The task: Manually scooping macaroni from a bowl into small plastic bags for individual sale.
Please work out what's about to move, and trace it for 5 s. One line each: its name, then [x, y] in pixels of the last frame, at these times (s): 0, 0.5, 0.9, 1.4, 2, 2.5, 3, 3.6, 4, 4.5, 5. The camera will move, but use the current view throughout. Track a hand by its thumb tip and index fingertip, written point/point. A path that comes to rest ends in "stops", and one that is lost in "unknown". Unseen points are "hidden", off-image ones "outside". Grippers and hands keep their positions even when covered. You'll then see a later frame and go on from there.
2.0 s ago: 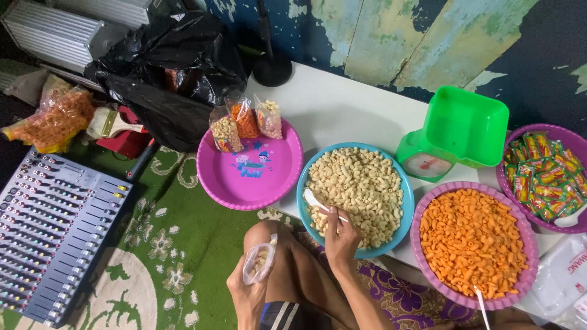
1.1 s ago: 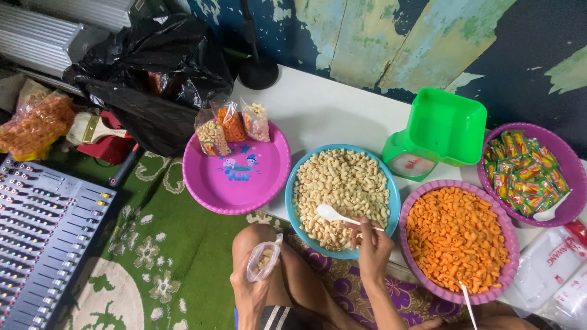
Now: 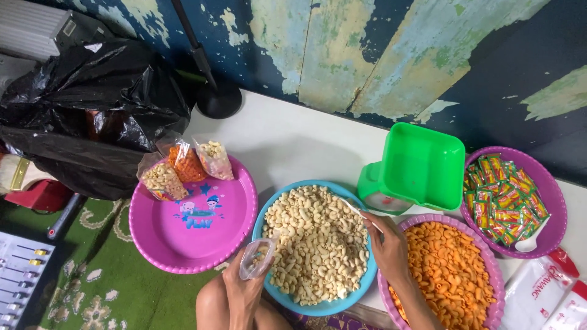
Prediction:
white plastic spoon: [357, 211] [345, 237] [362, 215] [346, 236] [369, 237] [353, 239] [304, 197] [292, 199] [311, 220] [321, 213] [306, 190]
small clear plastic bag: [258, 258] [251, 287] [262, 281] [263, 281] [260, 292] [255, 298] [224, 274] [234, 272] [235, 281] [243, 272] [238, 254]
left hand: [270, 259]/[261, 244] [242, 303]/[273, 276] [275, 283]/[266, 267] [277, 282]/[269, 267] [275, 292]/[270, 278] [264, 299]/[269, 289] [231, 277]/[239, 276] [241, 276]/[238, 262] [243, 283]/[244, 272] [250, 274]/[248, 264] [241, 250]/[259, 247]
right hand: [367, 225]/[363, 213] [362, 263]/[359, 247] [369, 230]/[368, 215] [361, 263]/[360, 247] [374, 254]/[373, 241] [364, 269]/[368, 253] [324, 211]/[316, 198] [306, 203]/[301, 199] [328, 234]/[321, 222] [342, 230]/[337, 217] [319, 192]/[315, 189]

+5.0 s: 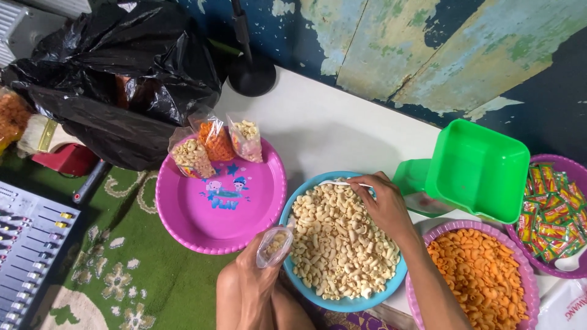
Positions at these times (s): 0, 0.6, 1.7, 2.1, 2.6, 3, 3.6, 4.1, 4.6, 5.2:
white plastic spoon: [341, 183] [353, 223] [320, 208] [345, 234] [307, 208] [315, 228] [376, 249] [375, 251] [379, 252] [382, 288]
small clear plastic bag: [274, 246] [269, 268] [258, 264] [263, 276] [260, 282] [259, 281] outside [286, 307] [294, 310] [320, 310]
left hand: [279, 243]/[295, 241] [281, 272]/[279, 262] [268, 267]/[263, 253] [270, 279]/[266, 278] [271, 285]/[268, 284] [271, 285]/[264, 267] outside [303, 314]/[293, 288] [314, 318]/[304, 292] [332, 325]/[327, 300]
right hand: [356, 186]/[350, 182] [370, 243]/[364, 227] [336, 219]/[327, 212] [363, 255]/[354, 243] [321, 222]/[313, 210] [346, 246]/[322, 240] [391, 274]/[393, 260] [391, 262]/[383, 254] [405, 267]/[396, 259] [412, 307]/[400, 295]

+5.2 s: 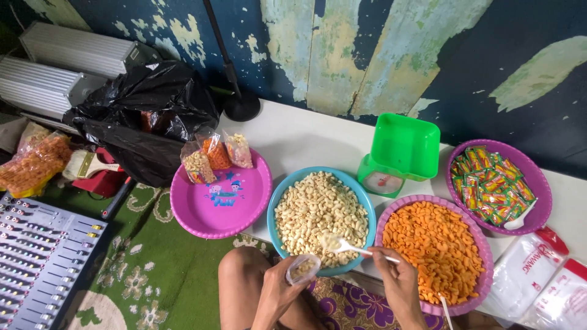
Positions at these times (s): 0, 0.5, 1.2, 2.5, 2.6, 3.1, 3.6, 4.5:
white plastic spoon: [352, 248] [344, 287] [348, 315] [365, 230] [365, 230] [365, 238] [344, 281] [342, 326]
small clear plastic bag: [303, 269] [321, 294] [331, 308] [292, 279] [291, 279] [299, 280] [316, 288] [325, 313]
left hand: [312, 278]/[308, 261] [334, 306]/[323, 288] [345, 326]/[336, 300] [303, 285]/[297, 273] [304, 287]/[298, 272] [310, 288]/[304, 274] [327, 298]/[319, 280] [339, 329]/[331, 298]
right hand: [376, 258]/[367, 252] [367, 293]/[358, 285] [368, 328]/[360, 317] [379, 238]/[374, 233] [381, 240]/[377, 233] [383, 250]/[381, 242] [369, 292]/[363, 283] outside/[356, 328]

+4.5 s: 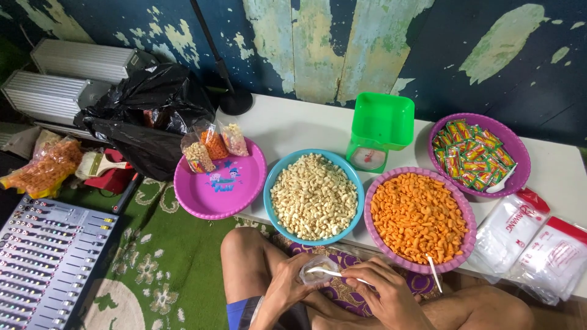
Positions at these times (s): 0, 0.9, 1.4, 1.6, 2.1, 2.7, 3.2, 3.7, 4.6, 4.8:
white plastic spoon: [328, 272] [360, 202] [352, 196] [351, 197] [356, 199] [348, 237] [335, 261] [334, 271] stops
small clear plastic bag: [317, 271] [291, 255] [293, 251] [294, 251] [296, 250] [313, 256] [318, 267] [321, 274] stops
left hand: [330, 283]/[323, 259] [303, 258]/[298, 247] [305, 254]/[301, 243] [305, 254]/[302, 243] [307, 253]/[304, 243] [323, 264]/[315, 249] [332, 276]/[324, 254] [335, 287]/[326, 263] stops
right hand: [347, 282]/[341, 273] [371, 208]/[373, 206] [363, 201]/[360, 200] [364, 204]/[360, 200] [371, 209]/[368, 205] [373, 242]/[366, 238] [359, 278]/[352, 264] [355, 284]/[349, 276] [354, 279]/[347, 268] [347, 280]/[341, 269]

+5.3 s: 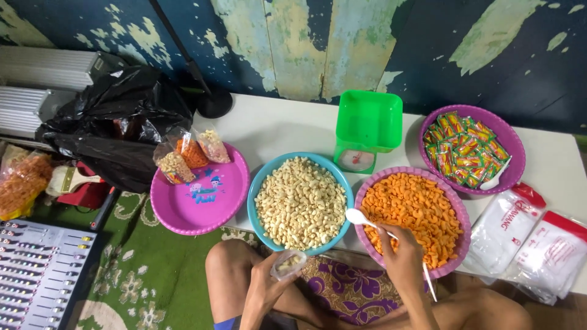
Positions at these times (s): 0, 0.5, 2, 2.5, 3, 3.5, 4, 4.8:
white plastic spoon: [366, 222] [351, 213] [331, 254] [316, 275] [313, 283] [356, 225] [346, 202] [342, 204]
small clear plastic bag: [288, 265] [290, 258] [302, 265] [304, 278] [301, 284] [293, 270] [285, 260] [283, 266]
left hand: [301, 272]/[295, 253] [302, 262]/[298, 248] [315, 272]/[304, 260] [317, 288]/[311, 263] [315, 295]/[307, 268] [305, 279]/[297, 262] [297, 264]/[292, 251] [296, 272]/[291, 257]
right hand: [379, 233]/[380, 225] [362, 222]/[360, 218] [356, 263]/[346, 257] [347, 306]/[329, 281] [346, 309]/[330, 287] [379, 242]/[377, 231] [362, 211]/[359, 204] [360, 215]/[356, 208]

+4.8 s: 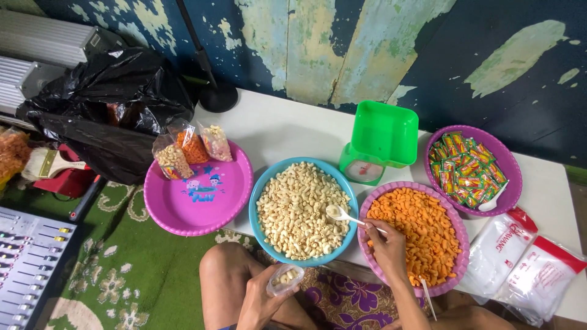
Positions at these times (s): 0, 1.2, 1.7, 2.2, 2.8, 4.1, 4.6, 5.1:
white plastic spoon: [348, 217] [321, 307] [328, 306] [327, 322] [339, 315] [335, 325] [390, 297] [422, 284]
small clear plastic bag: [285, 279] [306, 305] [306, 306] [311, 310] [313, 309] [319, 318] [304, 303] [325, 305]
left hand: [299, 287]/[293, 269] [322, 320]/[315, 292] [322, 324]/[313, 286] [329, 327]/[318, 296] [328, 329]/[315, 291] outside/[326, 305] [313, 312]/[313, 289] [336, 329]/[334, 286]
right hand: [366, 229]/[361, 222] [346, 323]/[339, 308] [363, 318]/[353, 308] outside/[344, 319] outside/[361, 317] outside [415, 323]/[422, 304] [448, 290]/[448, 282]

